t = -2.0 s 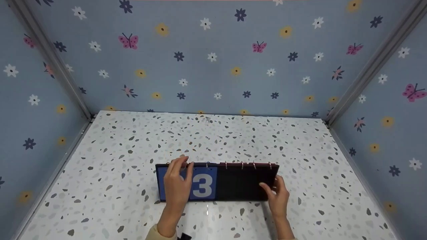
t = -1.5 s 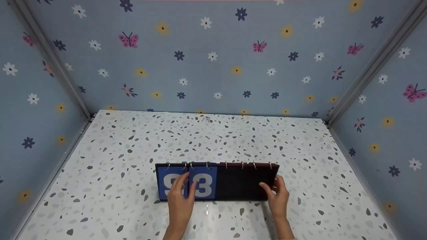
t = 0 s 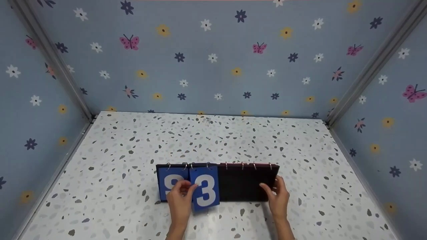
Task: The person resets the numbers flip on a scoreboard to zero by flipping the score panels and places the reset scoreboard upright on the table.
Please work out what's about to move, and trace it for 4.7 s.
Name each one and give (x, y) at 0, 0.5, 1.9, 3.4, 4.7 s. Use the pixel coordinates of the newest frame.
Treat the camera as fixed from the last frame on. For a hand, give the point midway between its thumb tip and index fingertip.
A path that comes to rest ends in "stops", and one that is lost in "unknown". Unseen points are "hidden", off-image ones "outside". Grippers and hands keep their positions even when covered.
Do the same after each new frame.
blue number 3 card: (205, 189) (203, 193) (203, 150) hidden hidden
left hand: (190, 181) (186, 180) (186, 151) (185, 152) (190, 179)

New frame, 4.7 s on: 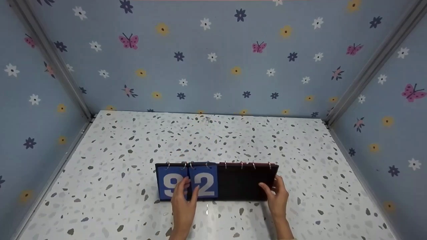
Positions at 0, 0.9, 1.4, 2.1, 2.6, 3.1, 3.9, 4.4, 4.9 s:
blue number 2 card: (204, 183) (202, 189) (201, 194) (202, 169) (205, 145) (204, 141) (202, 140) hidden hidden
left hand: (189, 179) (187, 180) (187, 179) (185, 164) (187, 148) (187, 142) (187, 142) (187, 144) (189, 165)

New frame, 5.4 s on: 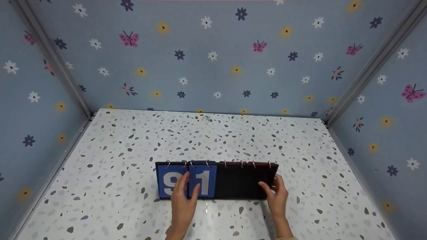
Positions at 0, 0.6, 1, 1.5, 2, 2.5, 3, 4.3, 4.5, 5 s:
blue number 1 card: (203, 181) (204, 181) (205, 184) (205, 190) (203, 175) (203, 149) (204, 138) hidden hidden hidden
left hand: (190, 175) (192, 179) (190, 178) (188, 179) (184, 169) (185, 150) (189, 136) (172, 158) (167, 163) (162, 172)

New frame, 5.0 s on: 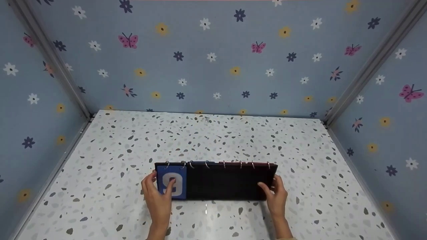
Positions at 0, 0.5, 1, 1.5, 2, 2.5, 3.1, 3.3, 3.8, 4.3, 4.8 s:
blue number 9 card: (171, 183) (172, 183) (172, 183) (170, 190) (168, 193) (166, 178) (171, 142) (173, 139) (173, 149) hidden hidden
left hand: (161, 173) (160, 175) (160, 175) (155, 177) (154, 173) (153, 167) (159, 144) (159, 141) (158, 145) (151, 150) (148, 166)

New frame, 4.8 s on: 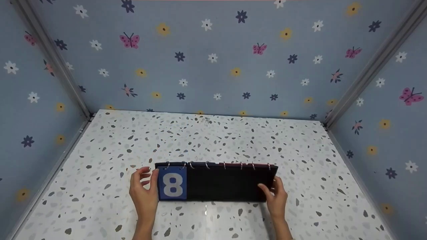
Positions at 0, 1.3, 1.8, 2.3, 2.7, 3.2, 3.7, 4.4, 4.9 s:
blue number 8 card: (173, 183) (173, 183) (172, 186) (171, 195) (167, 190) (167, 168) (171, 143) (175, 148) hidden
left hand: (149, 166) (159, 175) (158, 175) (156, 178) (150, 171) (153, 162) (156, 146) (159, 145) (153, 149)

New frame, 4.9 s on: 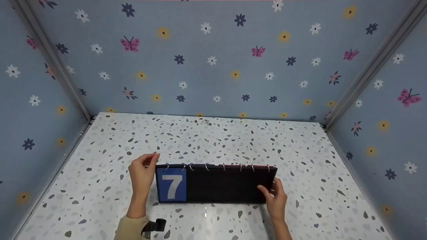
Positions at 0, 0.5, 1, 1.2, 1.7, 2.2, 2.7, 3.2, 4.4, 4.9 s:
blue number 7 card: (172, 185) (172, 185) (172, 185) (173, 185) (173, 186) (171, 188) (173, 196) (170, 191) (173, 141) (172, 156)
left hand: (153, 151) (151, 169) (158, 176) (159, 176) (158, 175) (157, 175) (159, 178) (154, 175) (157, 145) (155, 149)

